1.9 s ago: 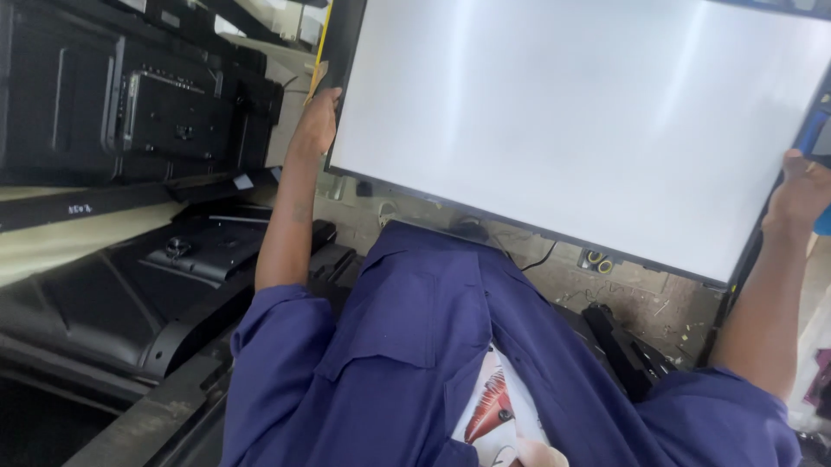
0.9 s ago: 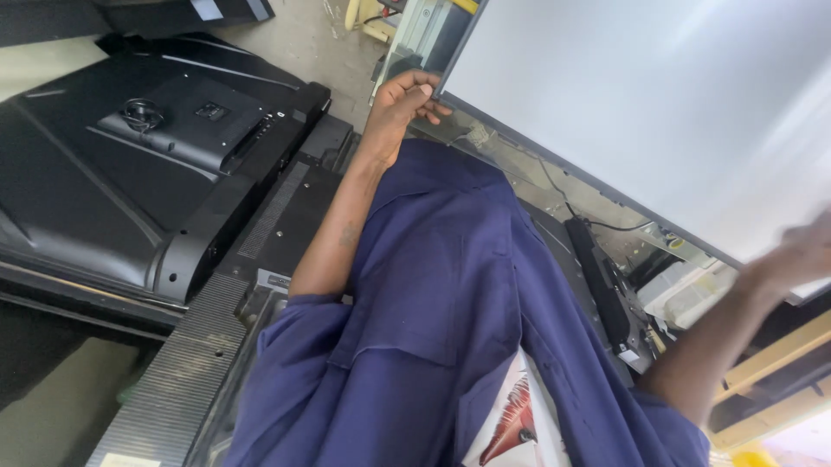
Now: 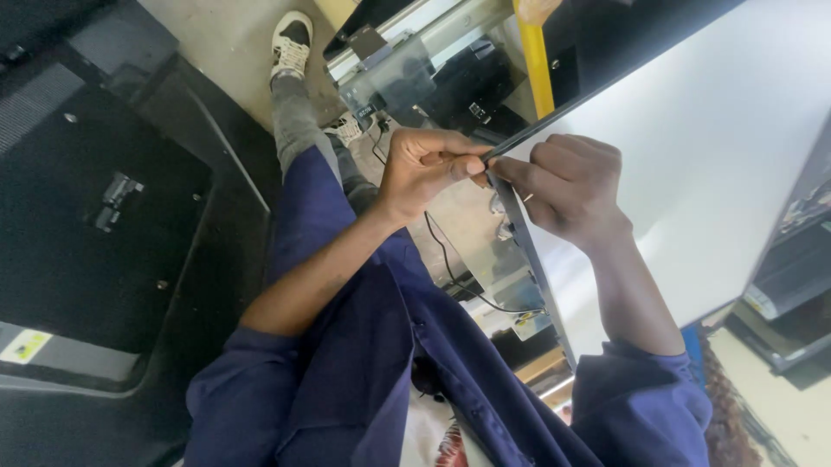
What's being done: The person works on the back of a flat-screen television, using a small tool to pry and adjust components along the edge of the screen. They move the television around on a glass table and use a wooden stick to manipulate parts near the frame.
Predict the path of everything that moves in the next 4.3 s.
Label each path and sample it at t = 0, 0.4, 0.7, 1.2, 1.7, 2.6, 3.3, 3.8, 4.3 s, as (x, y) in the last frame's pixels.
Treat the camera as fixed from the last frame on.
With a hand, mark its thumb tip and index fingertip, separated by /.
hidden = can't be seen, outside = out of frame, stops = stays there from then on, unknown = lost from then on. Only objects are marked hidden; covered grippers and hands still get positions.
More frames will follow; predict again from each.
white TV screen panel with black frame: (682, 195) (643, 148) (640, 141) (637, 141) (639, 144) (634, 137) (633, 134) (636, 134) (609, 142)
thin wooden stick: (527, 198) (523, 199) (522, 192) (521, 188) (558, 184) hidden hidden (533, 209) hidden
right hand: (520, 170)/(498, 167) (508, 164)/(489, 170) (511, 154)/(493, 168) (517, 150)/(496, 166) (526, 156)/(511, 164) (490, 151)/(492, 143) (495, 153)/(490, 139) (504, 158)/(515, 164) (484, 144)/(509, 171)

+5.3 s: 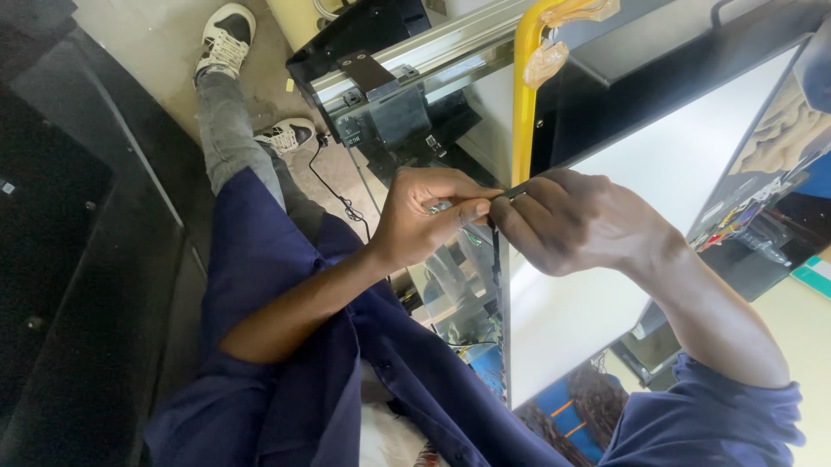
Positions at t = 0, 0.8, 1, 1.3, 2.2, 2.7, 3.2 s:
white TV screen panel with black frame: (636, 208) (637, 212) (636, 207) (635, 206) (661, 223) (723, 314) (679, 357)
thin wooden stick: hidden hidden hidden hidden (562, 235) (566, 256) (613, 243)
left hand: (492, 204)/(502, 192) (495, 206)/(505, 194) (495, 205)/(506, 197) (495, 208)/(504, 204) (497, 207)/(508, 198) (521, 218)/(522, 209) (525, 237)/(521, 232)
right hand: (510, 193)/(518, 211) (512, 199)/(515, 215) (513, 199)/(523, 214) (510, 202)/(509, 207) (543, 213)/(539, 208) (544, 230)/(550, 229) (612, 241)/(613, 247)

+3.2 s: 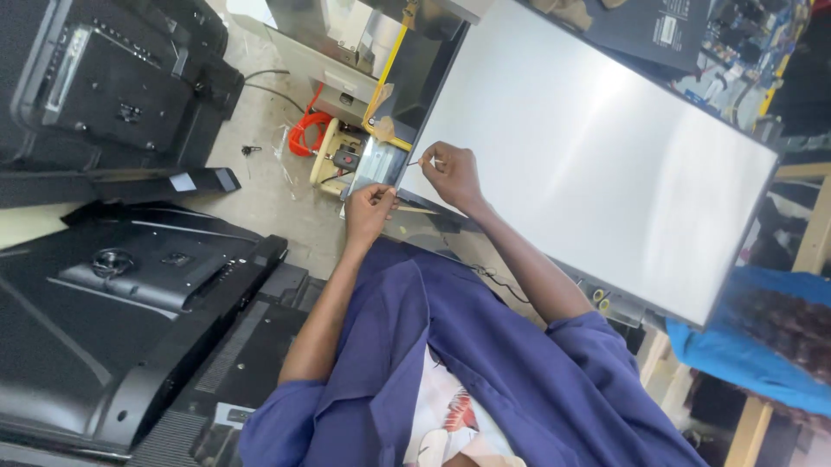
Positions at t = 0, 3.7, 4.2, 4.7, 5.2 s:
white TV screen panel with black frame: (584, 162) (572, 198) (561, 190) (610, 203) (625, 193)
thin wooden stick: (423, 162) hidden hidden (668, 363) (680, 356)
left hand: (393, 193)/(397, 193) (392, 230)/(391, 238) (393, 229)/(387, 243) (415, 219)/(403, 239) (409, 184)/(408, 200)

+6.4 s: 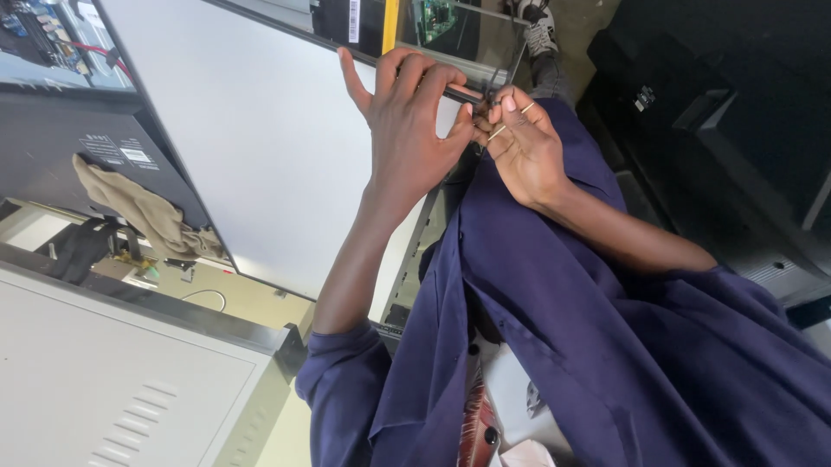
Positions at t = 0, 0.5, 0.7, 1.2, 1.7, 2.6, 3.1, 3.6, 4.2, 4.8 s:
white TV screen panel with black frame: (292, 162) (295, 145) (296, 145) (305, 148) (314, 153) (316, 154) (315, 153) (313, 154) (311, 156) (310, 161)
left hand: (467, 100)/(458, 90) (472, 102)/(473, 98) (474, 101)/(472, 99) (474, 104)/(474, 101) (472, 102)/(479, 94) (471, 104)/(477, 99) (468, 102)/(478, 93) (471, 99)/(474, 95) (473, 98)/(475, 99) (455, 102)/(474, 90)

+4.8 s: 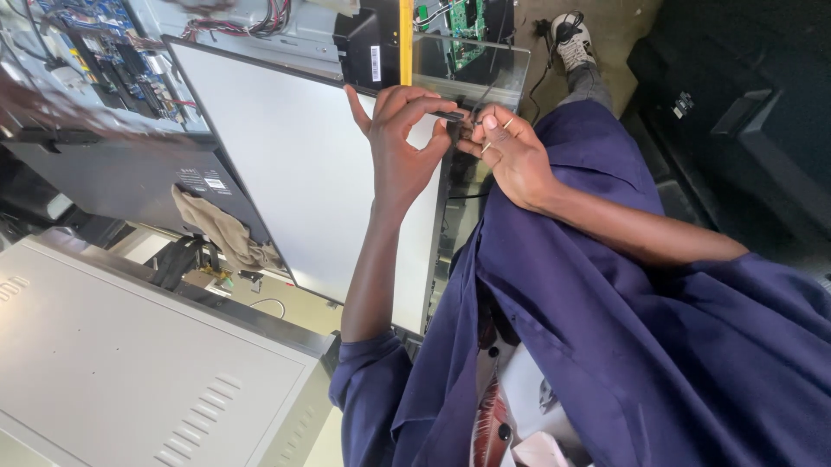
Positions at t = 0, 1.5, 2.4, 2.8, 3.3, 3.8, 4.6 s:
white TV screen panel with black frame: (321, 179) (324, 184) (323, 187) (322, 188) (322, 189) (317, 192) (336, 200)
left hand: (442, 123)/(455, 113) (449, 121)/(441, 110) (438, 123)/(440, 111) (440, 122)/(438, 112) (449, 121)/(436, 110) (425, 113)/(428, 95) (436, 106)/(438, 123)
right hand: (488, 118)/(484, 136) (487, 122)/(482, 135) (485, 121)/(481, 137) (485, 122)/(480, 138) (484, 123)/(479, 139) (464, 119)/(462, 115) (481, 115)/(481, 129)

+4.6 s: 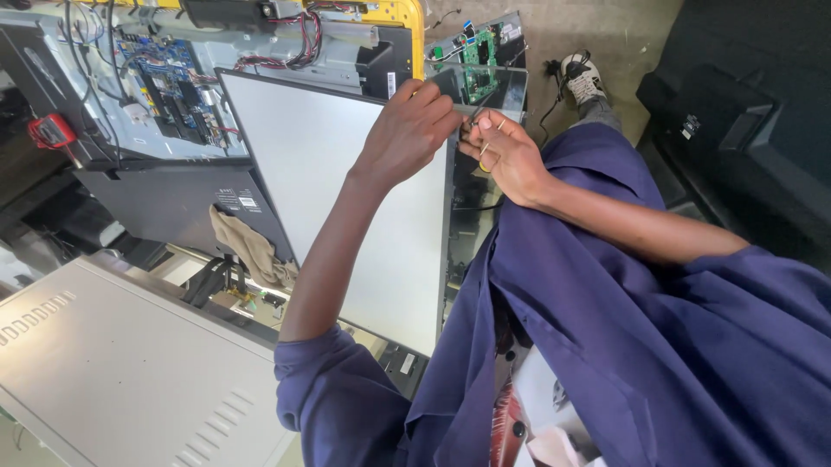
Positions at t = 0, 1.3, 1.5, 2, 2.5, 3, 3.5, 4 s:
left hand: (441, 111)/(443, 127) (452, 124)/(445, 121) (450, 126)/(446, 120) (442, 123)/(443, 126) (446, 118)/(441, 135) (460, 119)/(449, 121) (450, 129)/(454, 124) (455, 128)/(443, 138)

